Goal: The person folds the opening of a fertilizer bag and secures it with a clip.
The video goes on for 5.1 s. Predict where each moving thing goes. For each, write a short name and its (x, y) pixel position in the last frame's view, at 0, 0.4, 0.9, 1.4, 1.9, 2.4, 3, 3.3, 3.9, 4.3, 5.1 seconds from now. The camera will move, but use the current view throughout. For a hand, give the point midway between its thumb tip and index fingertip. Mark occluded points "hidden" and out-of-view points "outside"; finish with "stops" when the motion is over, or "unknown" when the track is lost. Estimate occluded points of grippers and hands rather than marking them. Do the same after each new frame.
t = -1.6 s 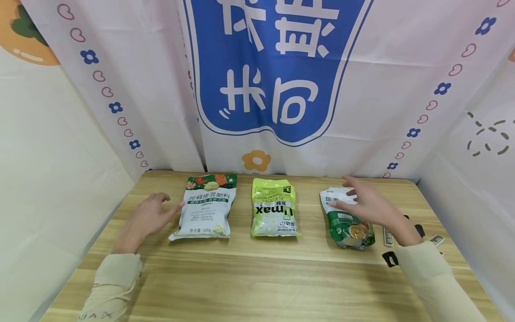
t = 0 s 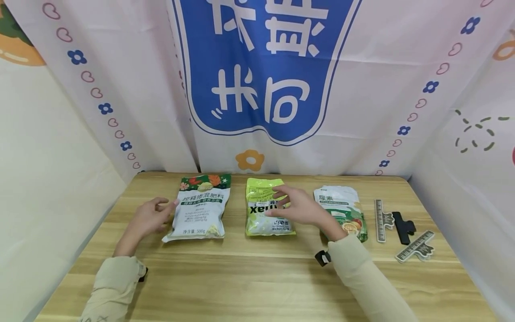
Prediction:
left hand: (167, 200) (168, 200) (170, 201) (170, 201) (175, 202) (174, 204) (179, 211) (181, 213) (180, 212) (178, 207) (180, 208)
right hand: (261, 200) (252, 202) (238, 204) (223, 211) (215, 216) (210, 212) (209, 214) (207, 216) (206, 215) stops

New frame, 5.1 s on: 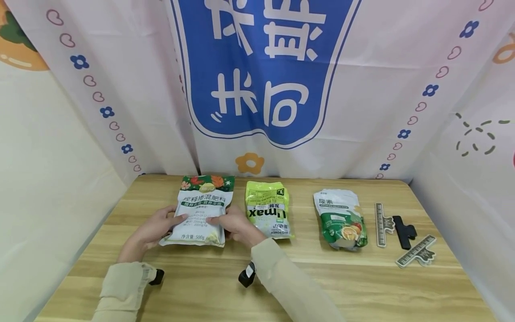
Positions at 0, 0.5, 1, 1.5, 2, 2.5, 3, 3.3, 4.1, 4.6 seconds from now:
white fertilizer bag with green floral top: (201, 211) (205, 208) (211, 210) (225, 214) (244, 218) (258, 222) (264, 226) (268, 231) (272, 242) (270, 245)
left hand: (179, 210) (180, 207) (187, 210) (202, 216) (220, 220) (235, 226) (244, 233) (248, 239) (253, 248) (252, 247)
right hand: (201, 218) (203, 217) (214, 222) (228, 227) (250, 231) (264, 235) (272, 240) (275, 243) (276, 247) (276, 253)

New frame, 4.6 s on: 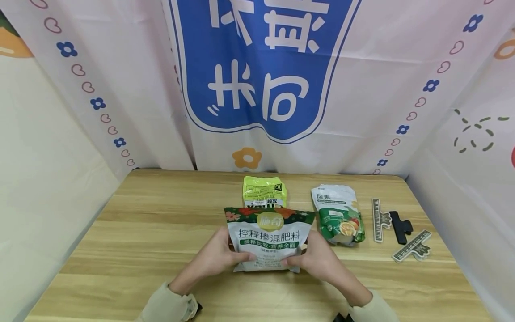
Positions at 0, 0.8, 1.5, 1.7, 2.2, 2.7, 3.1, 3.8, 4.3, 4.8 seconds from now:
white fertilizer bag with green floral top: (269, 242) (267, 249) (267, 251) (268, 251) (267, 251) (268, 249) (267, 246) (267, 247) (265, 247) (266, 254)
left hand: (251, 244) (250, 250) (245, 239) (241, 234) (237, 240) (222, 238) (223, 237) (236, 220) (236, 218) (242, 240)
right hand: (275, 249) (277, 235) (278, 237) (278, 237) (280, 239) (285, 233) (303, 234) (290, 219) (273, 237) (272, 243)

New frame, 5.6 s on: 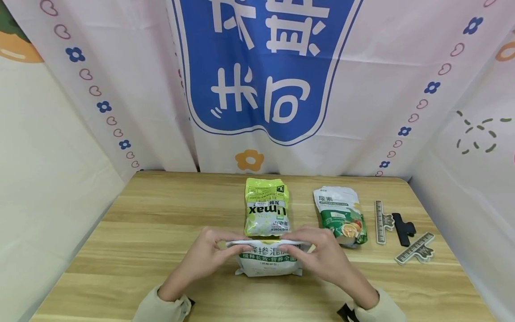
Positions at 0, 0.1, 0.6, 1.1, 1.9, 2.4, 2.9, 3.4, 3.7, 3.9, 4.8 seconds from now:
right hand: (274, 245) (274, 246) (275, 247) (275, 247) (276, 243) (308, 224) (336, 211) (353, 206) (362, 204) (366, 202) (375, 213)

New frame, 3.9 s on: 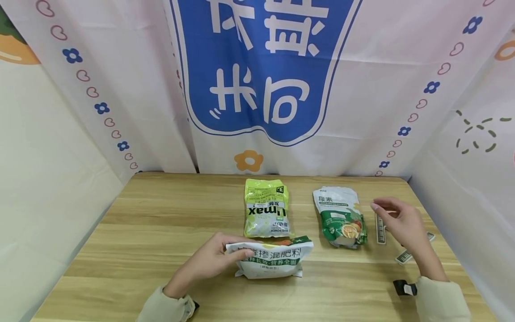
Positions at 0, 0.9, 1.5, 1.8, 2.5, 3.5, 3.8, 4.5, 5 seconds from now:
long silver metal clip: (381, 223) (381, 223) (380, 223) (378, 222) (376, 221) (375, 214) (368, 212) (341, 214) (321, 213)
right hand: (366, 203) (375, 213) (378, 224) (377, 224) (376, 224) (371, 206) (365, 204) (342, 200) (326, 210)

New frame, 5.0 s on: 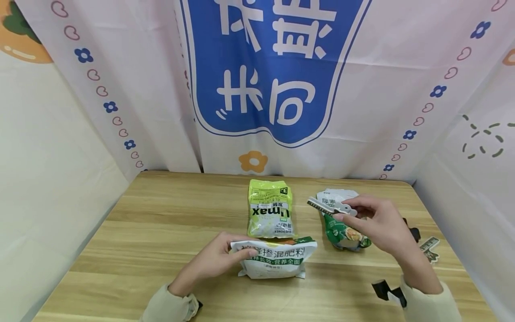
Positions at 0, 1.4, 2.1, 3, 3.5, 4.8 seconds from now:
long silver metal clip: (332, 208) (293, 238) (280, 244) (268, 248) (269, 248) (279, 242)
right hand: (331, 211) (296, 242) (278, 247) (265, 249) (266, 248) (276, 243)

